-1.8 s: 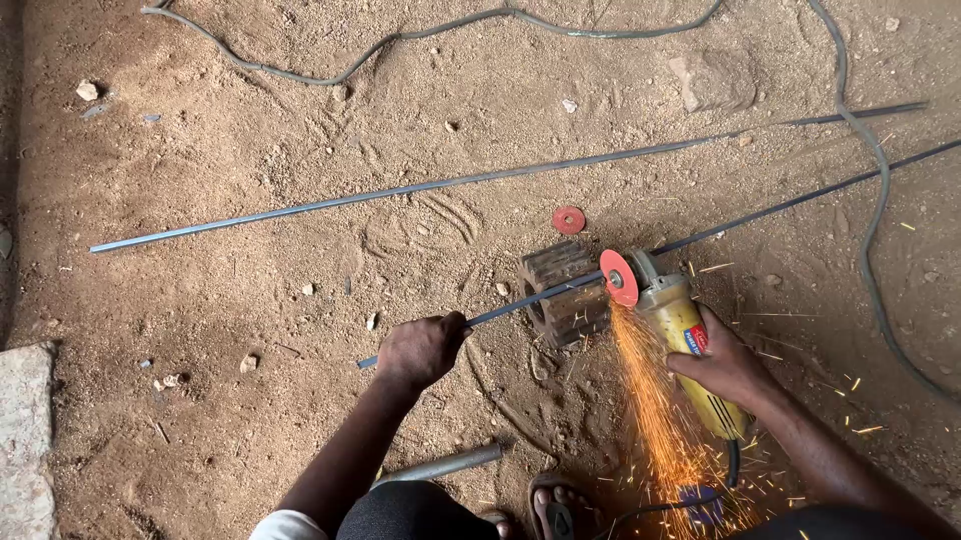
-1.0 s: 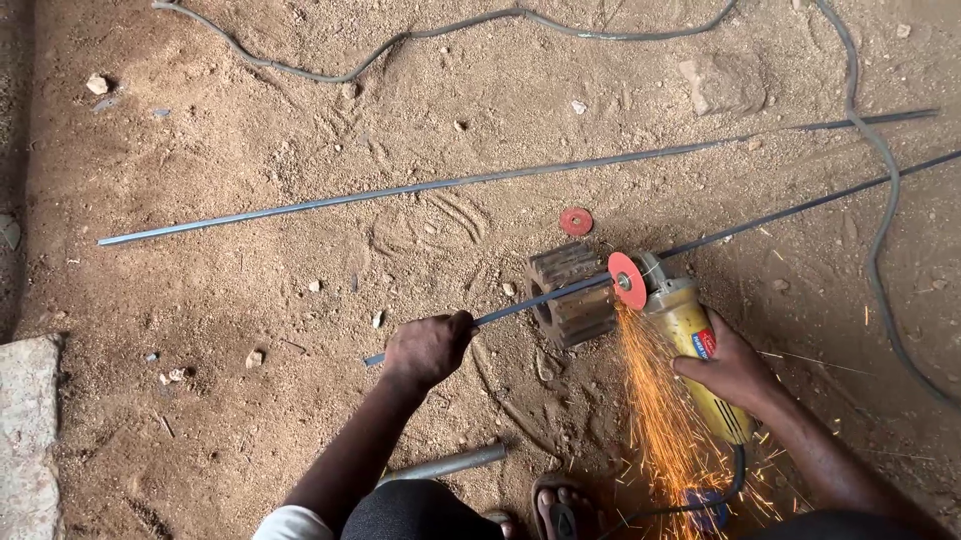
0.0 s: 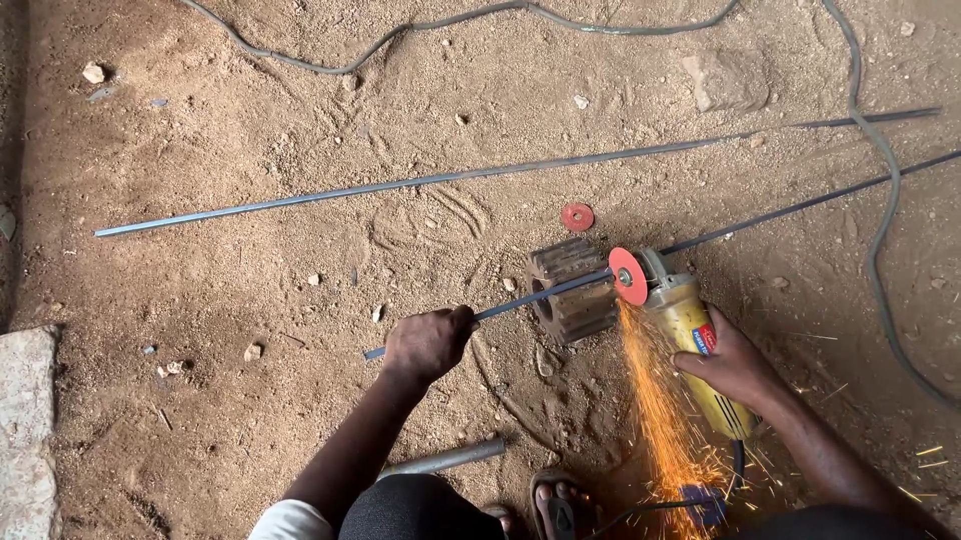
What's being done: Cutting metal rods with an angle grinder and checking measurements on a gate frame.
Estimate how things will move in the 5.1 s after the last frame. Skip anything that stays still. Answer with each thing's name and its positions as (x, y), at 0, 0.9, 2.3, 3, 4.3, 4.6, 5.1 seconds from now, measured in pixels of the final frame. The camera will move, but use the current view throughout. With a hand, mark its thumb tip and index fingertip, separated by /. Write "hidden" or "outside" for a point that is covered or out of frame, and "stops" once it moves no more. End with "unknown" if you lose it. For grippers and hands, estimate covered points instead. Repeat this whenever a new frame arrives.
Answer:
yellow angle grinder with red disc: (692, 334) (696, 338) (679, 295) (670, 295) (673, 304) (662, 304) (758, 349)
long metal rod: (713, 235) (847, 173) stops
short metal rod piece: hidden (497, 311) (483, 269) (486, 270) (513, 255) (512, 256) (594, 192)
left hand: (475, 329)/(461, 323) (478, 329)/(466, 324) (490, 260)/(485, 263) (495, 263)/(488, 262) (541, 255)/(552, 254) (547, 255)/(558, 260) (626, 170)/(632, 152)
right hand: (677, 363)/(693, 314) (677, 361)/(686, 317) (664, 318)/(671, 272) (658, 321)/(666, 279) (659, 331)/(670, 282) (649, 334)/(668, 277) (739, 357)/(749, 332)

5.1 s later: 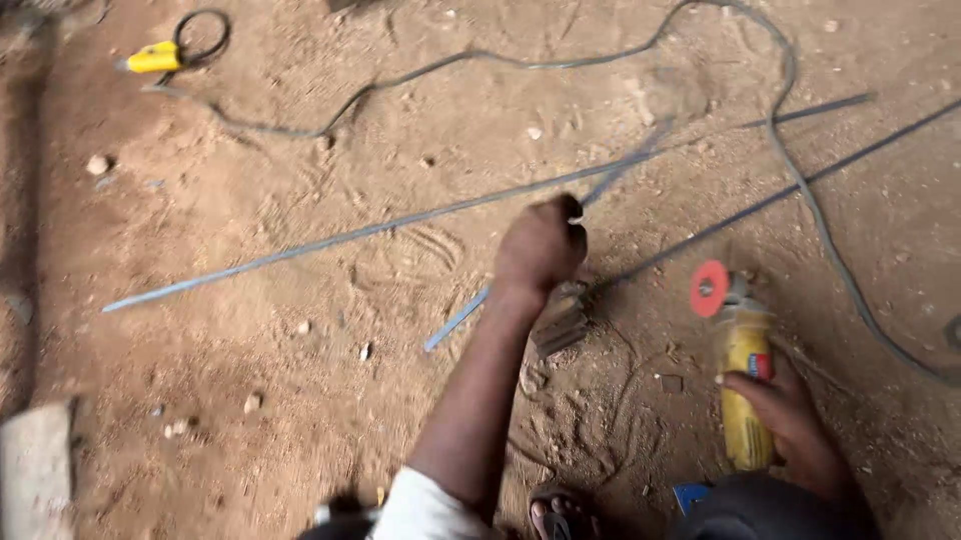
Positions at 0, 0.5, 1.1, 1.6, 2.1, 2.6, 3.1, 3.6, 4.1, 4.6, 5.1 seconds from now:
yellow angle grinder with red disc: (743, 368) (768, 410) (801, 413) (791, 406) (800, 416) (798, 412) (739, 402) (724, 362) (670, 353) (684, 378) (684, 392)
long metal rod: (781, 195) (781, 195) (781, 195) (781, 195) (824, 136) (827, 156) (665, 229) (579, 302) (530, 302) (489, 313) (443, 329)
short metal rod piece: (544, 237) (569, 274) (586, 254) (594, 301) (591, 305) (598, 272) (423, 328) (482, 328) (514, 301) (517, 301) (508, 309)
left hand: (569, 214)/(574, 196) (603, 289)/(599, 274) (575, 292)/(577, 270) (621, 321)/(617, 297) (616, 290)/(613, 285) (587, 294)/(581, 287) (456, 325)/(446, 334) (473, 340)/(450, 349) (461, 335)/(460, 333) (468, 336)/(459, 333) (462, 335)/(473, 332)
right hand: (724, 377)/(732, 351) (743, 417)/(763, 393) (774, 418)/(796, 399) (768, 412)/(785, 387) (773, 425)/(797, 397) (767, 423)/(790, 395) (713, 414)/(734, 376) (702, 385)/(717, 364) (654, 373)/(669, 347) (668, 373)/(668, 391) (671, 377)/(674, 364)

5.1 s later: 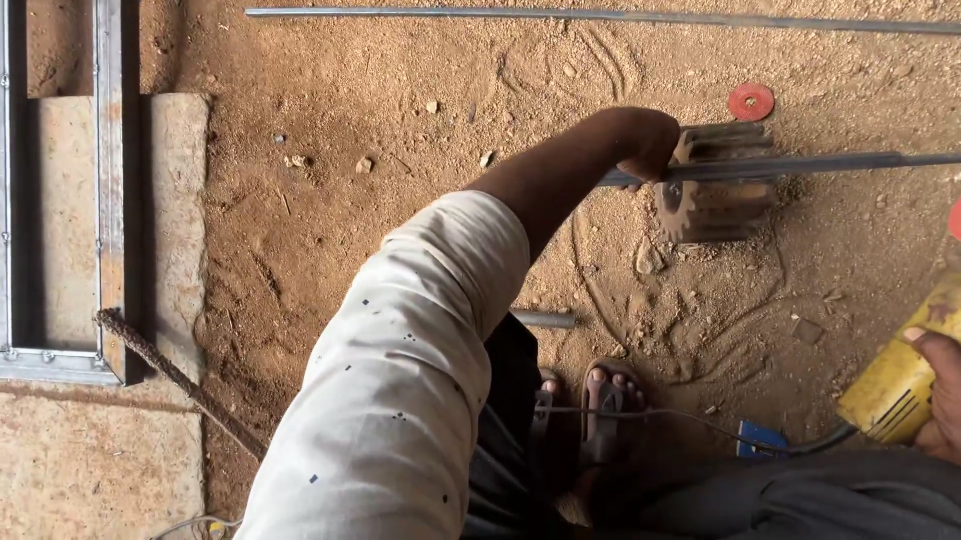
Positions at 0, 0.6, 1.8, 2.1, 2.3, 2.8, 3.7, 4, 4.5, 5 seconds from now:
yellow angle grinder with red disc: (913, 360) (934, 338) (862, 297) (855, 294) (859, 285) (853, 272) (845, 274) stops
long metal rod: (916, 159) (935, 158) outside outside outside outside outside outside outside outside
short metal rod piece: (746, 168) (747, 165) (609, 187) (603, 189) stops
left hand: (662, 180)/(675, 181) (668, 173)/(663, 185) (560, 200)/(539, 201) stops
right hand: (913, 338)/(915, 322) (915, 337)/(931, 312) (823, 321)/(861, 262) (822, 318)/(856, 259) (824, 315)/(870, 256) (819, 301)/(868, 241) (810, 305)/(860, 253) (809, 303)/(857, 255) (808, 303)/(857, 254) (806, 305)/(849, 256)

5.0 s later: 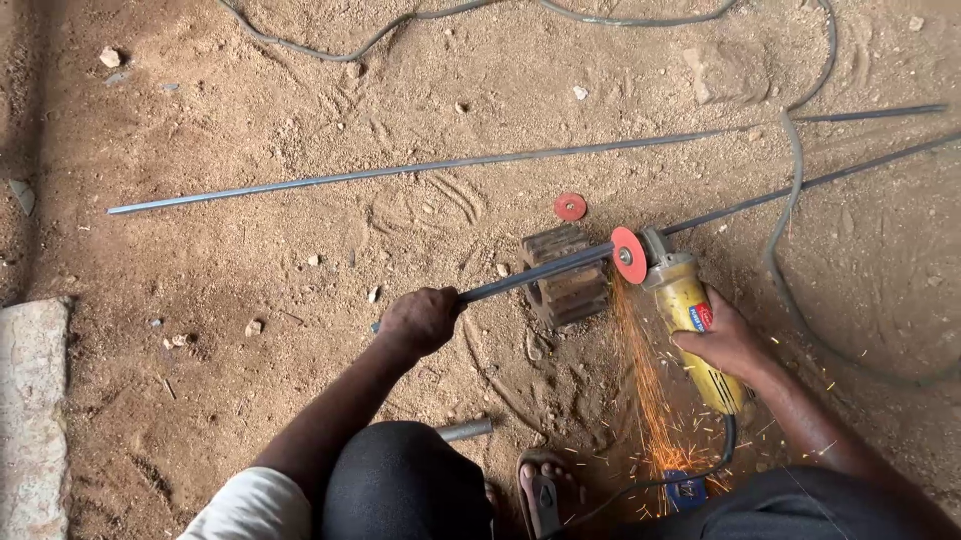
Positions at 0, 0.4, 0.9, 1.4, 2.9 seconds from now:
yellow angle grinder with red disc: (688, 312) (687, 309) (690, 312) (691, 309) (716, 306)
long metal rod: (721, 213) (720, 213) (717, 214) (719, 212) (812, 174)
right hand: (674, 340)/(685, 296) (673, 338)/(688, 293) (676, 341)/(686, 298) (676, 338)/(689, 296) (703, 326)/(707, 293)

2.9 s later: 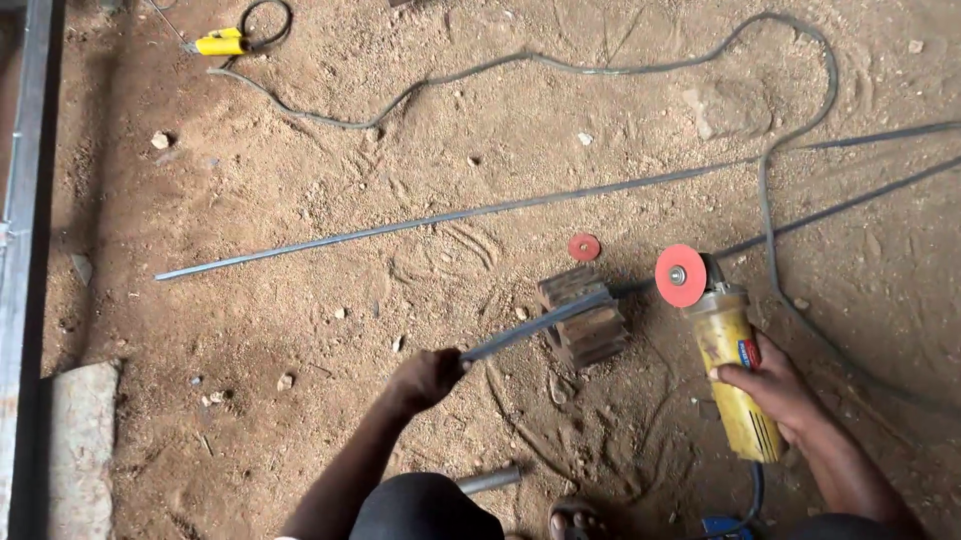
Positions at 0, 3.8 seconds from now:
short metal rod piece: (503, 339) outside
left hand: (467, 363)/(456, 376) outside

